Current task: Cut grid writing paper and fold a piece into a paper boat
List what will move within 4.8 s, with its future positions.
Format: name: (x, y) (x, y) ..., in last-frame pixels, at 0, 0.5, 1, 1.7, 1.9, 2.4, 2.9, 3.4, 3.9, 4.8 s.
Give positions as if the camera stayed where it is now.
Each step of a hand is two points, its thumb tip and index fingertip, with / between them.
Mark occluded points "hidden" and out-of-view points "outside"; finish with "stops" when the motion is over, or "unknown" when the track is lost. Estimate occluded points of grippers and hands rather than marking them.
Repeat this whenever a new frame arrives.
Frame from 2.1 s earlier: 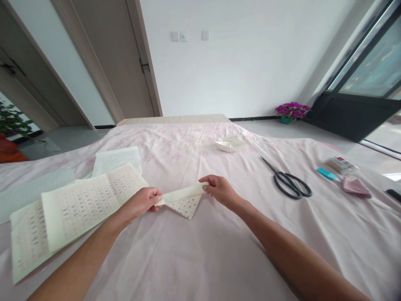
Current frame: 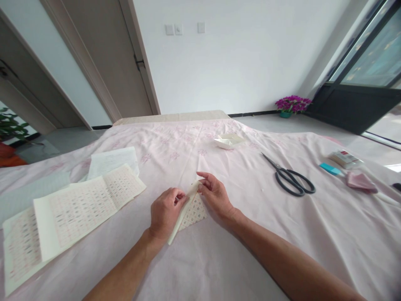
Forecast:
folded cream grid writing paper: (189, 210) (187, 211) (191, 212) (196, 207) (195, 208) (187, 202) (187, 189) (190, 187) (192, 187) (189, 189)
left hand: (184, 197)/(183, 197) (185, 194)/(182, 198) (186, 196)/(184, 197) (191, 199)/(188, 199) (192, 199)/(189, 201) (187, 187)/(187, 191) (181, 189)/(183, 191) (181, 191)/(185, 188) (184, 189)/(190, 187) (179, 192)/(188, 188)
right hand: (200, 187)/(197, 174) (197, 193)/(192, 178) (196, 190)/(195, 177) (202, 184)/(202, 174) (200, 185)/(201, 174) (194, 185)/(202, 181) (196, 184)/(196, 181) (194, 185)/(196, 178) (192, 188)/(196, 180) (191, 192)/(193, 179)

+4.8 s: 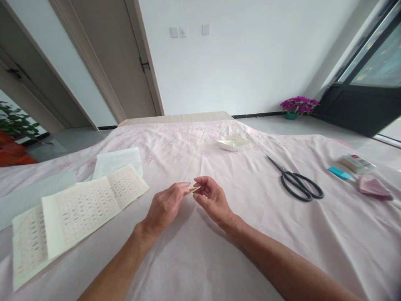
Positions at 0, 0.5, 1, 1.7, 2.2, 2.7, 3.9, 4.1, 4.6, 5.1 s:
folded cream grid writing paper: (192, 191) (189, 192) (188, 193) (187, 197) (187, 189) (188, 191) (186, 214) (194, 225) (188, 212) (189, 213)
left hand: (182, 194)/(190, 190) (181, 190)/(187, 189) (186, 190)/(189, 189) (183, 193)/(188, 193) (182, 190)/(186, 189) (183, 192)/(186, 192) (193, 195)/(196, 199) (194, 196)/(199, 202) (186, 188)/(185, 194) (184, 189)/(183, 190)
right hand: (194, 194)/(196, 181) (196, 188)/(196, 188) (196, 191)/(190, 194) (194, 194)/(187, 197) (199, 189)/(205, 190) (196, 191)/(192, 186) (199, 190)/(200, 195) (197, 191)/(199, 194) (200, 187)/(201, 191) (198, 187)/(197, 194)

